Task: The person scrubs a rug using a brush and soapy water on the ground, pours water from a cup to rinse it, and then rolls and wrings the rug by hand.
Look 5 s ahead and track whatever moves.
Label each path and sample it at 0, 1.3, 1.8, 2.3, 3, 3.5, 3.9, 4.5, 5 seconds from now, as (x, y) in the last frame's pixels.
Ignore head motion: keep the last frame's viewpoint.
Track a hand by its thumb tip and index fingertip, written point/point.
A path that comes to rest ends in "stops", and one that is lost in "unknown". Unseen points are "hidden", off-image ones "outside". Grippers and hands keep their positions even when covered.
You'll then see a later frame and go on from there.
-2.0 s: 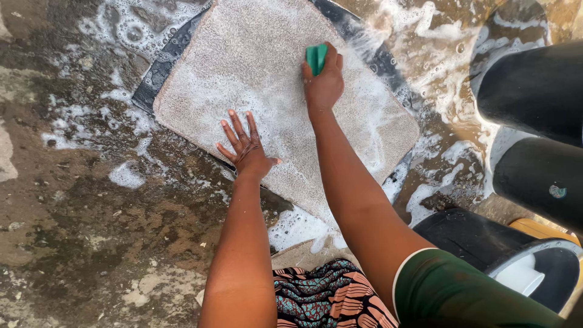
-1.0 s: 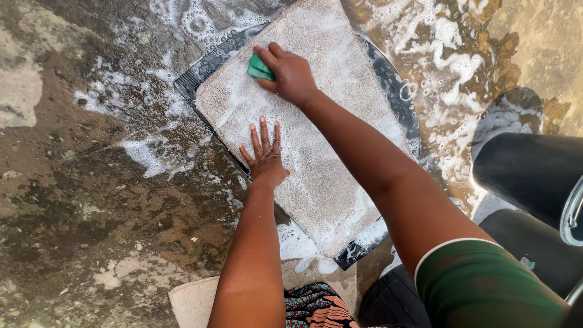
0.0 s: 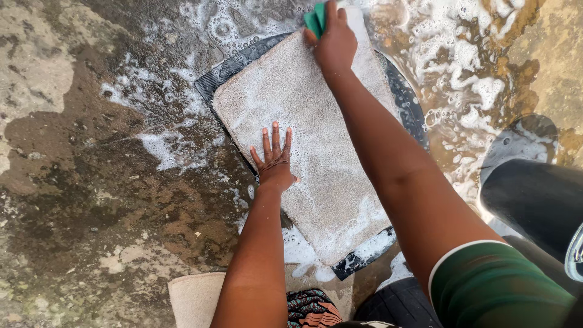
green scrub brush: (316, 19) (274, 116) (266, 80) (354, 53) (376, 151) (427, 189) (439, 201) (439, 179) (422, 204)
left hand: (296, 180)/(288, 128) (299, 181)/(288, 127) (300, 181)/(289, 132) (299, 177)/(287, 123) (303, 178)/(287, 121) (301, 174)/(285, 122) (341, 224)/(338, 187) (357, 244)/(362, 201) (359, 245)/(363, 199)
right hand: (301, 35)/(321, 9) (278, 115)/(283, 88) (263, 95)/(266, 63) (326, 59)/(345, 41) (362, 160)/(374, 140) (404, 186)/(428, 178) (414, 199)/(437, 193) (427, 176)/(449, 178) (412, 200)/(435, 202)

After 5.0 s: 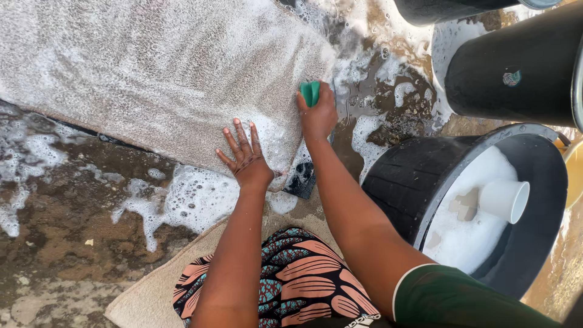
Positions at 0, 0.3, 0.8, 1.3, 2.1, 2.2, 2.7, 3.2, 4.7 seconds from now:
green scrub brush: (310, 93) (319, 92) (304, 77) (301, 86) (138, 58) (182, 44) (165, 23) outside outside
left hand: (277, 172)/(249, 125) (266, 174)/(250, 127) (276, 175)/(250, 130) (242, 161)/(221, 122) (162, 103)/(96, 37) (165, 105)/(98, 42) (162, 107)/(99, 48) (158, 90)/(88, 35) (150, 101)/(98, 41)
right hand: (299, 96)/(320, 82) (307, 93)/(327, 84) (293, 78)/(312, 68) (275, 90)/(292, 73) (129, 70)/(141, 42) (171, 53)/(183, 25) (155, 31)/(169, 6) (67, 1)/outside (59, 8)/outside

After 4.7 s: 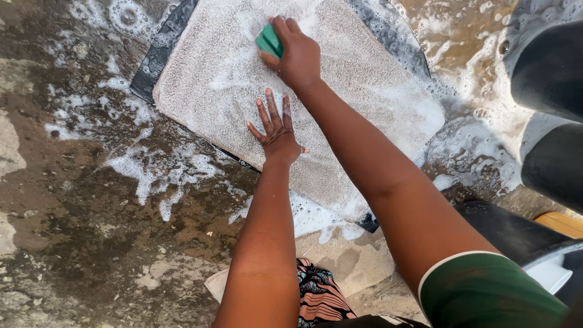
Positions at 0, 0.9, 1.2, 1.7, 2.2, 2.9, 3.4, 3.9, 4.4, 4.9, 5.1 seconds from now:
green scrub brush: (270, 41) (319, 76) (388, 145) (341, 188) (309, 186) (367, 208) (391, 212) (397, 204) (414, 179) (412, 162) (386, 212)
left hand: (308, 150)/(284, 92) (296, 142)/(273, 88) (232, 134)/(200, 77) (229, 112)/(207, 75) (233, 113)/(206, 76) (248, 117)/(220, 78) (363, 218)/(375, 182) (364, 224)/(371, 181) (368, 223)/(369, 178) (370, 224)/(372, 179) (368, 211)/(387, 181)
right hand: (262, 58)/(269, 27) (313, 88)/(325, 62) (374, 139)/(399, 142) (329, 181)/(352, 177) (298, 184)/(317, 174) (355, 207)/(375, 201) (382, 207)/(403, 205) (387, 201)/(407, 200) (403, 175)/(423, 175) (401, 162)/(422, 161) (375, 209)/(393, 202)

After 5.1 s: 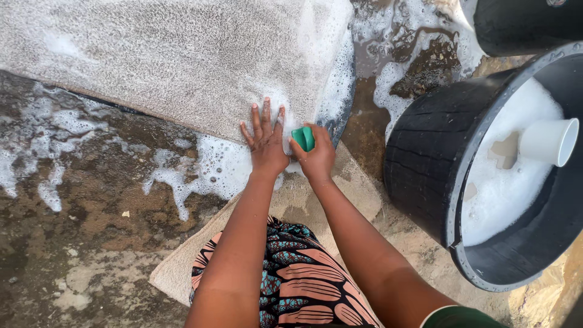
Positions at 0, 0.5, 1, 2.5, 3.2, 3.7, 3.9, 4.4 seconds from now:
green scrub brush: (303, 138) (273, 53) (264, 39) (296, 94) (230, 36) (245, 5) (249, 12) (298, 8)
left hand: (290, 149)/(284, 100) (274, 140)/(252, 88) (263, 129)/(252, 80) (234, 121)/(193, 70) (210, 83)/(155, 12) stops
right hand: (290, 139)/(306, 124) (260, 56)/(276, 38) (253, 47)/(266, 27) (282, 98)/(299, 82) (219, 37)/(235, 18) (232, 2)/outside (237, 17)/outside (280, 3)/outside

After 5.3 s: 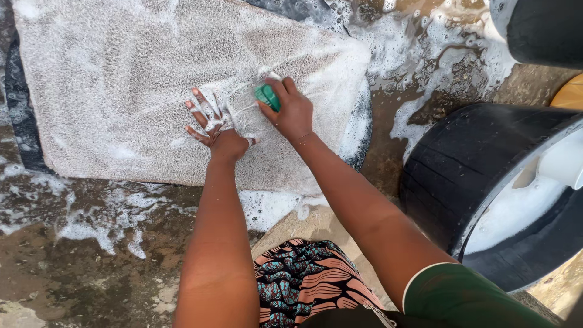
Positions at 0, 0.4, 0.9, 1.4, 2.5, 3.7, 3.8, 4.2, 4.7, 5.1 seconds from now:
beige rug with yellow striped backing: (182, 96) (182, 96) (182, 96) (182, 96) (182, 96) (215, 171) (212, 161) (183, 145) (201, 181) (186, 187)
green scrub brush: (267, 97) (285, 86) (236, 70) (310, 90) outside stops
left hand: (259, 142)/(230, 108) (264, 143)/(216, 95) (267, 140)/(219, 92) (265, 141)/(216, 91) (264, 136)/(212, 87) (201, 135)/(175, 98) (209, 120)/(198, 75) (196, 106)/(207, 83) (236, 171)/(225, 153) (244, 190)/(231, 186)
right hand: (259, 105)/(268, 83) (285, 90)/(296, 72) (240, 78)/(254, 60) (303, 93)/(321, 77) (310, 59)/(325, 44) (321, 192)/(322, 184) (323, 185)/(325, 177) (311, 118)/(309, 86) (320, 186)/(321, 183) (318, 188)/(324, 167)

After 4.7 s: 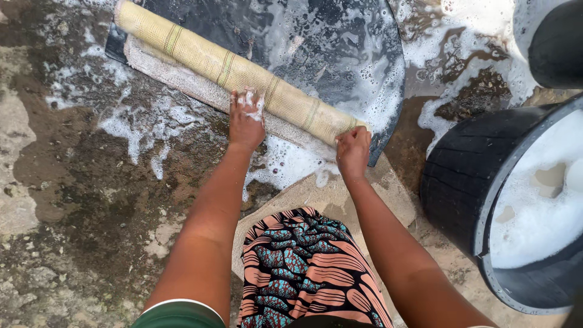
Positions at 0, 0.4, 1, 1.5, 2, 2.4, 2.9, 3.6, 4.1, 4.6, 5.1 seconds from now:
beige rug with yellow striped backing: (239, 80) (224, 83) (224, 81) (224, 89) (239, 84) (223, 85) (240, 92) (279, 74) (283, 124) (296, 103) (291, 98)
left hand: (263, 111)/(257, 92) (267, 125)/(255, 123) (280, 103)/(283, 90) (298, 106)/(298, 107) (297, 105)/(310, 96) (300, 115)/(299, 93) (301, 140)/(294, 116) (327, 97)/(342, 84) (239, 123)/(245, 80) (312, 124)/(307, 121) (280, 109)/(302, 114)
right hand: (337, 140)/(340, 135) (334, 148)/(344, 128) (325, 157)/(337, 127) (335, 160)/(320, 143) (332, 157)/(323, 126) (357, 116)/(348, 112) (300, 114)/(285, 124) (334, 111)/(297, 105) (293, 38)/(256, 43) (298, 50)/(301, 49) (328, 48)/(315, 52)

